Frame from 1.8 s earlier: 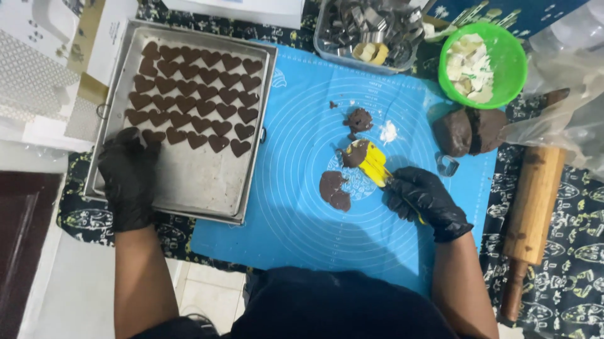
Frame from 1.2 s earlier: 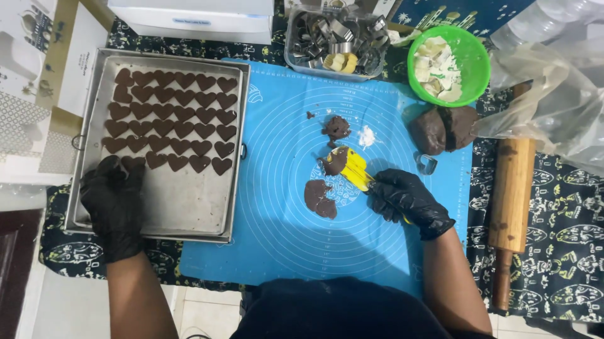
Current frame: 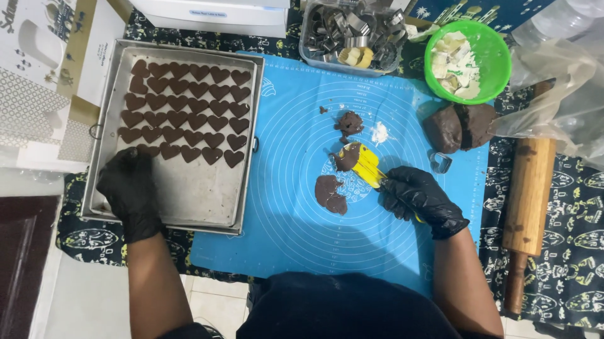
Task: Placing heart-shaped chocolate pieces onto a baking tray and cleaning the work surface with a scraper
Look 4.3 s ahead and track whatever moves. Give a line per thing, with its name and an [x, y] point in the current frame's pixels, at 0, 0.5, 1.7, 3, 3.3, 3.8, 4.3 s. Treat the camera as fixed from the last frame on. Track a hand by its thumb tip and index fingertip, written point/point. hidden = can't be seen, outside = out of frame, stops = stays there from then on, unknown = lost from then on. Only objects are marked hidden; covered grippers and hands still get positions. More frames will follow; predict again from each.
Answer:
yellow plastic scraper: [365, 164] [365, 164] [365, 165] [385, 136] [370, 177] [372, 141] [340, 158]
chocolate dough scrap: [346, 158] [346, 159] [346, 159] [349, 160] [349, 160] [348, 125] [355, 126]
left hand: [144, 150]/[140, 153] [142, 154]/[132, 151] [170, 168]/[128, 146] [315, 133]/[315, 104] [271, 136]/[282, 102] [286, 123]/[296, 98] [288, 120]/[296, 102]
right hand: [387, 182]/[383, 182] [387, 182]/[382, 185] [387, 183]/[382, 187] [396, 166]/[402, 156] [394, 192]/[399, 182] [388, 171]/[393, 160] [357, 187]/[363, 175]

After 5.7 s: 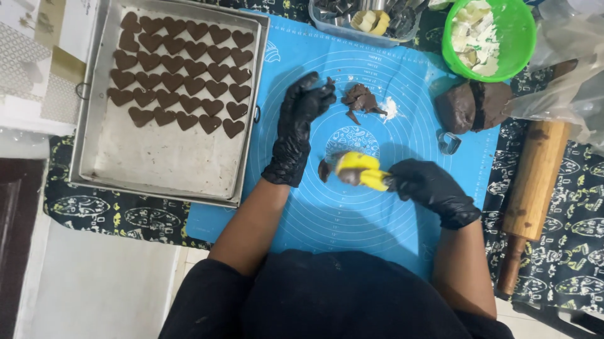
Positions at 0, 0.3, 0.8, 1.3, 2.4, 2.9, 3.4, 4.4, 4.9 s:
yellow plastic scraper: [363, 170] [381, 152] [393, 133] stops
heart-shaped chocolate piece: hidden [342, 141] [344, 142] [345, 145] [338, 151] [340, 154] [313, 134] [114, 115] [118, 118]
heart-shaped chocolate piece: [349, 176] [364, 154] [378, 131] stops
left hand: [309, 89]/[314, 76] [347, 122]/[345, 97] [331, 147]/[340, 132] [347, 145]/[344, 132] [330, 158]/[325, 131] [332, 158]/[327, 139] [311, 141]/[314, 133] [123, 112]/[112, 114] [103, 115]/[98, 105]
right hand: [402, 187]/[387, 173] [408, 176]/[404, 162] [413, 159]/[414, 145] [412, 159]/[412, 146] [413, 157]/[416, 145] [408, 156]/[413, 144] [412, 156]/[415, 142] stops

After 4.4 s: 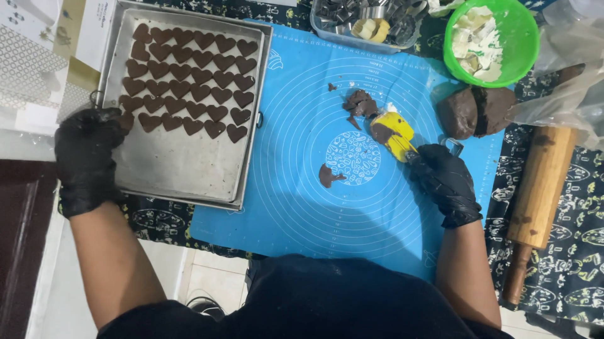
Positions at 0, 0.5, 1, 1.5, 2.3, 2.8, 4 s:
yellow plastic scraper: [396, 135] [398, 135] [399, 134] [397, 135] [398, 134] [382, 136] [407, 131]
heart-shaped chocolate piece: [380, 133] [381, 133] [383, 132] [382, 133] [381, 133] [364, 133] [368, 184]
left hand: [134, 118]/[124, 119] [116, 120]/[112, 111] [129, 125]/[130, 120] [129, 125]/[131, 118] [131, 131]/[124, 125] [357, 150]/[357, 127] [351, 158]/[365, 160]
right hand: [415, 159]/[416, 151] [418, 160]/[419, 150] [419, 163]/[418, 151] [419, 162]/[418, 151] [416, 160]/[417, 150] [394, 170]/[397, 156] [388, 170]/[400, 168]

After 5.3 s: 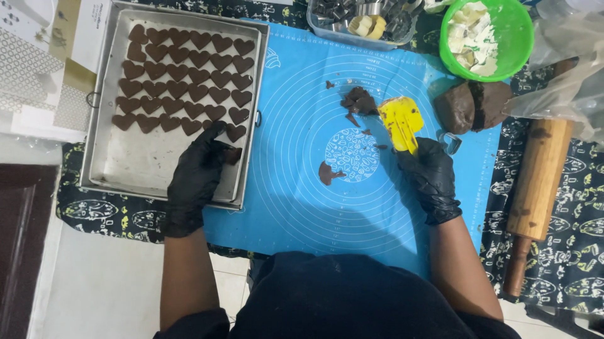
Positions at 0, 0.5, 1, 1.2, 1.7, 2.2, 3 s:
left hand: [228, 153]/[227, 127] [237, 146]/[225, 140] [238, 141]/[229, 145] [223, 143]/[230, 142] [219, 138]/[206, 124] [328, 143]/[314, 121] [308, 84]/[317, 59]
right hand: [398, 152]/[413, 144] [397, 150]/[410, 143] [398, 149]/[412, 143] [398, 150]/[412, 143] [400, 150]/[415, 146] [404, 143]/[418, 133] [372, 162]/[385, 136]

